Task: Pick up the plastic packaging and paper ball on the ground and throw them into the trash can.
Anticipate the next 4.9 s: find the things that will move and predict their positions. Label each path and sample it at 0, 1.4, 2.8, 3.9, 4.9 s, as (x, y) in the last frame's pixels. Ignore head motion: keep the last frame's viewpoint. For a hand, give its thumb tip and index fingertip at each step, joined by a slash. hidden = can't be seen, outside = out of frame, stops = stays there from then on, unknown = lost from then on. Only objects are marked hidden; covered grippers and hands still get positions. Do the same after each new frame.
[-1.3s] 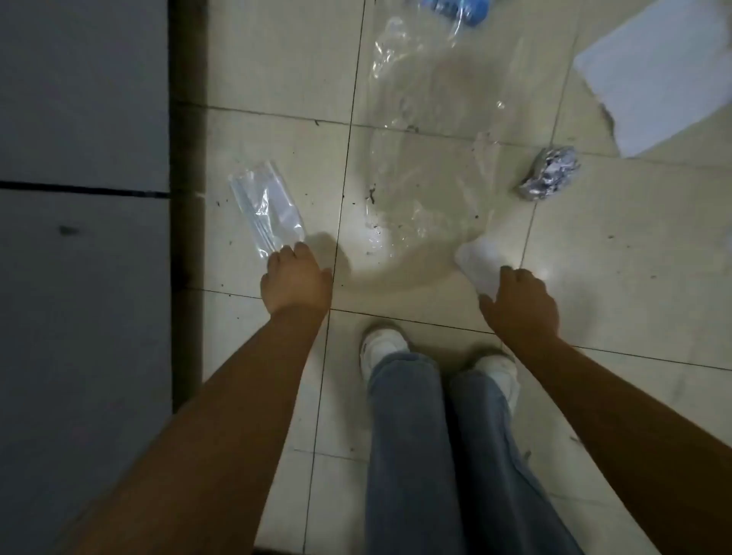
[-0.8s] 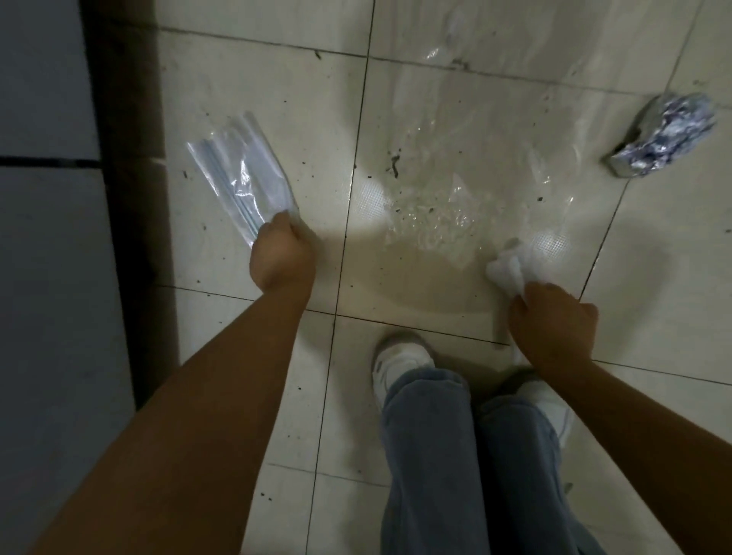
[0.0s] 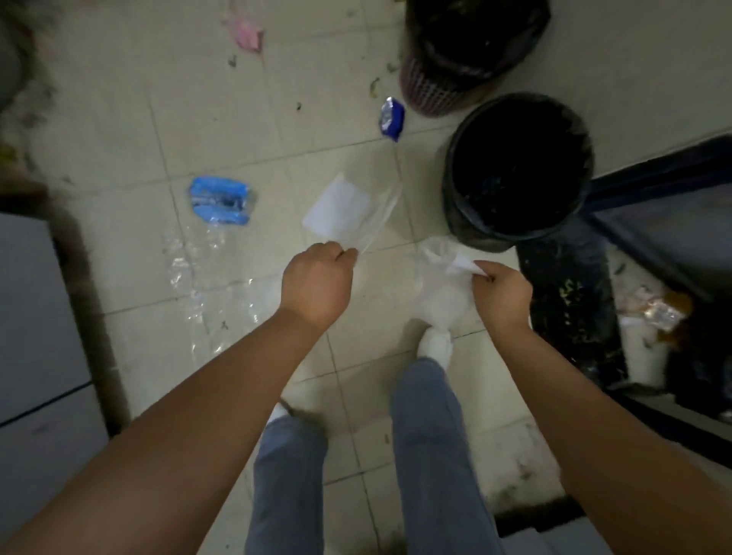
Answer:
crumpled white paper: (448, 257) (478, 186) stops
large clear plastic film: (215, 292) (215, 292) (239, 270) (491, 160) (485, 192)
crumpled aluminum foil ball: (308, 283) (308, 283) (309, 284) (553, 227) (487, 216)
left hand: (319, 319)/(339, 292) (207, 328)/(174, 309) (215, 329)/(230, 308) (515, 171)/(512, 180) (462, 171)/(472, 153)
right hand: (485, 277)/(468, 275) (311, 293)/(321, 275) (307, 295)/(316, 273) (558, 220)/(576, 218) (502, 212)/(511, 197)

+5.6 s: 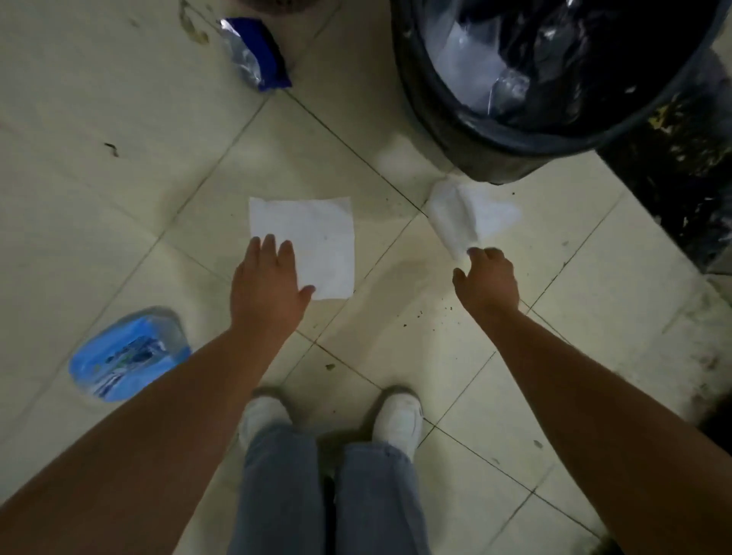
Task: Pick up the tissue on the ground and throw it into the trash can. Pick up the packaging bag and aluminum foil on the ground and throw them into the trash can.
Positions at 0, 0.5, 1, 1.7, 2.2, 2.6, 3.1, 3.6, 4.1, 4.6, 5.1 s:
square white tissue: (304, 246) (298, 243) (321, 249) outside outside stops
thin folded white tissue: (468, 214) (440, 232) (396, 247) outside (531, 7) (531, 7) hidden hidden hidden hidden hidden
light blue packaging bag: (128, 356) (128, 356) (128, 356) (128, 356) (128, 356) (128, 356) (128, 356) (155, 322) (183, 141) (183, 152) outside
dark blue foil wrapper: (255, 53) (255, 53) (255, 53) (255, 53) (255, 53) (255, 53) (255, 53) (255, 53) (264, 47) (289, 133) (648, 6)
left hand: (311, 280)/(279, 232) (294, 290)/(289, 274) (287, 275)/(290, 285) outside outside outside (37, 422)/outside (56, 359)/(71, 352) (76, 174)/(70, 166) (60, 163)/(57, 157) outside
right hand: (460, 270)/(471, 252) (424, 265)/(431, 253) (418, 290)/(420, 270) outside outside (48, 34)/outside (60, 353)/(59, 303) (150, 267)/(149, 238) (243, 55)/(260, 18) (246, 111)/(266, 80) outside

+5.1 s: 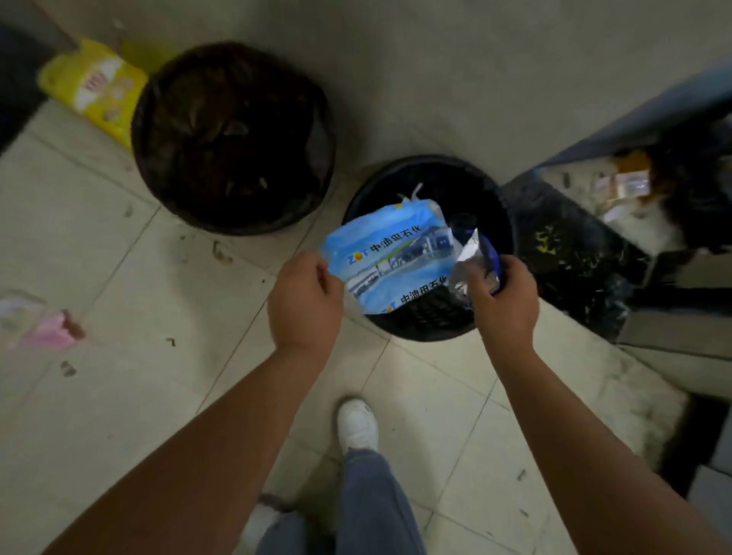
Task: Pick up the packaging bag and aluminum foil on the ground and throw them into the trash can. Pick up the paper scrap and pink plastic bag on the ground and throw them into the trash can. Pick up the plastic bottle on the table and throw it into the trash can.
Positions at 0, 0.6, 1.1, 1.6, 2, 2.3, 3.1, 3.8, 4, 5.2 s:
light blue packaging bag: (392, 256) (425, 230) stops
dark blue foil wrapper: (476, 266) (424, 274) stops
white and beige paper scrap: (16, 315) (16, 315) (16, 315) (16, 315) (38, 319) (36, 320) (232, 203) (398, 293) stops
small pink plastic bag: (53, 330) (53, 330) (53, 330) (53, 330) (61, 333) (67, 323) (284, 249) (452, 314) (452, 314) hidden
left hand: (321, 273)/(318, 264) (267, 307)/(258, 267) outside outside outside outside (34, 113)/(54, 130) (497, 278)/(513, 243) (712, 358)/outside unknown
right hand: (470, 265)/(488, 257) (355, 307)/(376, 288) outside/(33, 256) (24, 356)/(33, 323) (56, 334)/(67, 328) (48, 332)/(57, 329) (233, 316)/(224, 310) (529, 371)/(532, 365) (731, 451)/outside unknown

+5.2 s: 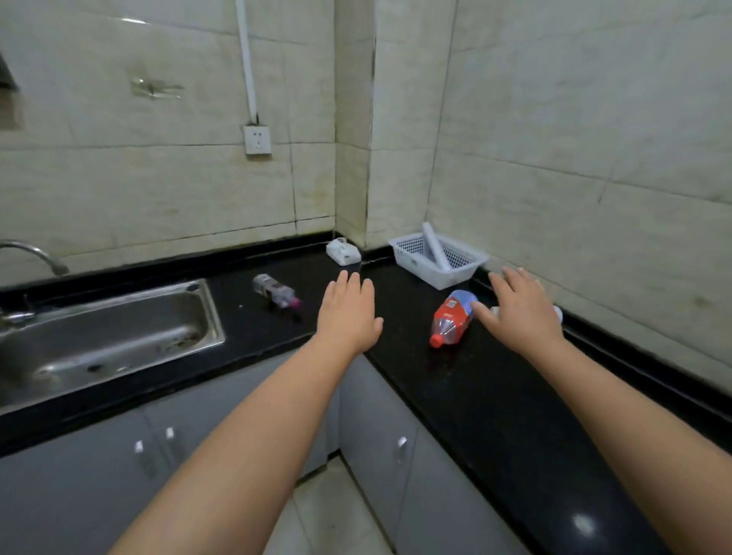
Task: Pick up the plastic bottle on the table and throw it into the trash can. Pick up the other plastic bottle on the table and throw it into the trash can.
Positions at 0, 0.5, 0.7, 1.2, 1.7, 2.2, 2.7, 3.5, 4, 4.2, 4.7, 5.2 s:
red and blue plastic bottle: (453, 317) (453, 317) (453, 311) (453, 296) (455, 281) (557, 326) hidden hidden hidden hidden hidden hidden
white-label plastic bottle: (554, 314) (554, 314) (554, 314) (537, 322) (535, 315) (578, 394) hidden hidden hidden hidden hidden hidden
left hand: (381, 313)/(365, 272) (425, 326)/(433, 301) (436, 346)/(456, 333) (421, 315)/(428, 312) (438, 274)/(441, 272) (534, 303)/(541, 312) unknown
right hand: (472, 305)/(496, 282) (511, 317)/(528, 303) (523, 323)/(538, 310) (489, 315)/(486, 300) (512, 326)/(515, 311) (569, 355)/(592, 347) unknown

